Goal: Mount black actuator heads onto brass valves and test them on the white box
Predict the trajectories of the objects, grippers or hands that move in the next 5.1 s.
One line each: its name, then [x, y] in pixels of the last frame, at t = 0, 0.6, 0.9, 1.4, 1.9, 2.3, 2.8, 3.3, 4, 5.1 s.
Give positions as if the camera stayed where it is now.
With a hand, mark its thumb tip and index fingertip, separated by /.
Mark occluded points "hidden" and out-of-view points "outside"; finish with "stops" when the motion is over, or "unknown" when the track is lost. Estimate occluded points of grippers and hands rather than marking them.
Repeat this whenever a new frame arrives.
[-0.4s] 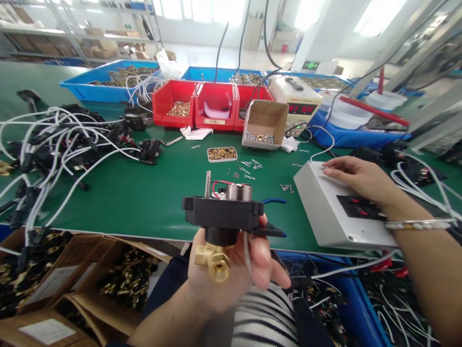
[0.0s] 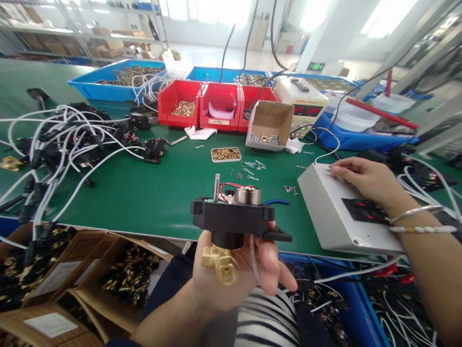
black actuator head on brass valve: [231, 228] [226, 224] [229, 222] [259, 213] [278, 241] [286, 245] [260, 239] [258, 235] [238, 240] [274, 258]
left hand: [242, 233]/[262, 231] [209, 215]/[267, 233] [228, 210]/[266, 217] [235, 203]/[251, 189] [297, 264]/[265, 212] [293, 269]/[274, 222] [248, 208]/[266, 215] [233, 196]/[268, 226] [220, 198]/[255, 201] [234, 250]/[261, 223]
right hand: [326, 168]/[332, 171] [345, 156]/[342, 176] [347, 156]/[339, 177] [346, 157]/[335, 178] [350, 156]/[335, 180] [350, 156]/[334, 179] [332, 161]/[332, 174] stops

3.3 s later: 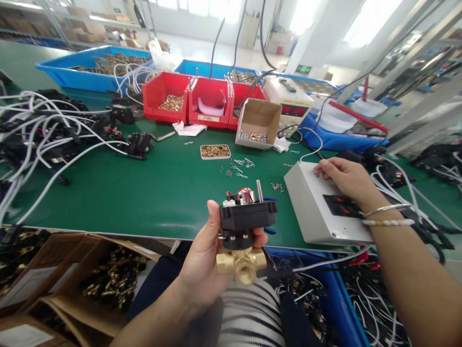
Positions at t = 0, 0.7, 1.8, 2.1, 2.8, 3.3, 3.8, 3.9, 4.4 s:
black actuator head on brass valve: [244, 231] [225, 237] [257, 253] [254, 238] [216, 224] [212, 226] [218, 225] stops
black electric screwdriver: hidden hidden hidden hidden [382, 207] [397, 217] [437, 196] [398, 208] [395, 216]
left hand: [220, 193]/[254, 222] [207, 195]/[241, 198] [217, 246]/[246, 219] [233, 239]/[231, 211] [219, 214]/[209, 212] [222, 229]/[209, 211] [232, 228]/[214, 212] stops
right hand: [313, 158]/[316, 171] [314, 159]/[315, 171] [314, 160]/[315, 172] [328, 155]/[330, 162] [406, 262]/[387, 265] [439, 238]/[429, 245] outside [450, 234]/[434, 241] [382, 265]/[361, 262]

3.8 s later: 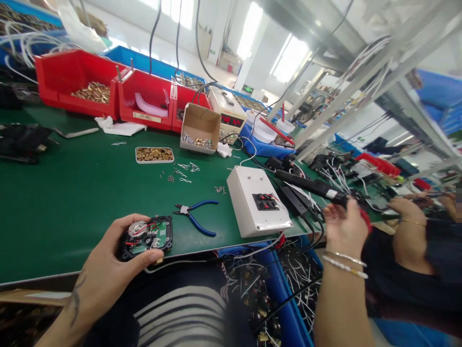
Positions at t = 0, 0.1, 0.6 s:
black electric screwdriver: [315, 188] [298, 198] [297, 204]
right hand: [348, 195]/[346, 199] [322, 212]/[316, 218] [291, 242]/[281, 243]

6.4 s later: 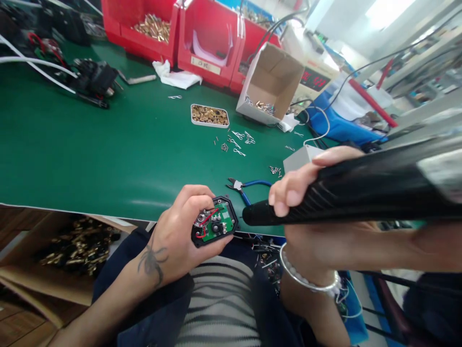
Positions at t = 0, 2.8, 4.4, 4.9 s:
black actuator head on brass valve: [214, 222] [237, 211] stops
left hand: [225, 228]/[216, 209] [238, 217]/[239, 205] [237, 217]/[239, 207] [240, 215]/[239, 204]

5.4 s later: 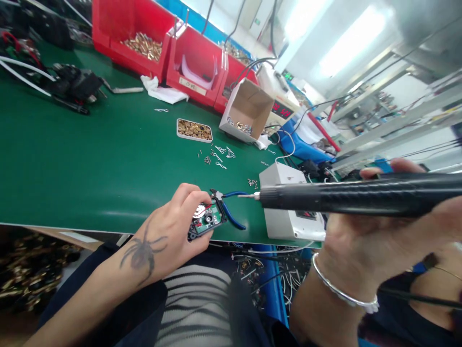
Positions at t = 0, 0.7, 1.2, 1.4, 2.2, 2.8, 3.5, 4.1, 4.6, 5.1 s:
black actuator head on brass valve: [206, 217] [202, 212] [202, 207] [214, 210] [219, 220] [223, 226] [227, 229] stops
black electric screwdriver: [354, 196] [352, 222] [328, 217] [328, 217] hidden hidden hidden hidden hidden hidden
left hand: [208, 223]/[210, 204] [213, 222]/[200, 191] [212, 211]/[192, 189] [219, 197]/[211, 197] [215, 209]/[212, 199] [216, 213]/[216, 198] [239, 243]/[217, 204] [218, 217]/[230, 207] [216, 213]/[230, 206] [216, 213]/[228, 208]
right hand: outside/[414, 171] [362, 225]/[357, 226] [335, 231]/[318, 241] [339, 202]/[338, 197] [290, 171]/[290, 171] [299, 161]/[291, 175] stops

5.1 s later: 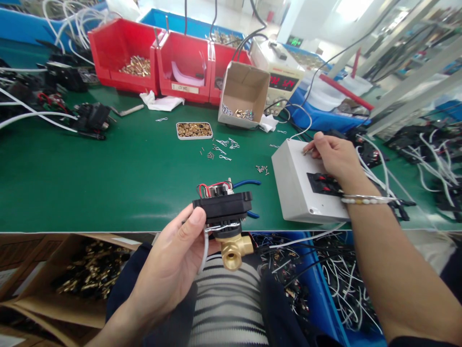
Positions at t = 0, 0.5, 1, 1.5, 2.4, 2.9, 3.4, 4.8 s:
black actuator head on brass valve: [224, 216] [218, 210] [219, 221] [219, 223] [219, 211] [217, 214] [215, 216] [165, 236]
left hand: [207, 201]/[224, 197] [198, 202]/[224, 197] [196, 205]/[230, 210] [198, 205]/[229, 216] [208, 209]/[225, 201] [197, 204]/[225, 199] [194, 203]/[227, 203] [183, 216]/[206, 211]
right hand: [311, 133]/[303, 151] [312, 126]/[303, 152] [313, 126]/[303, 149] [311, 126]/[302, 149] [301, 136]/[302, 148] [301, 147]/[303, 148] [302, 147]/[303, 148] [320, 126]/[320, 132]

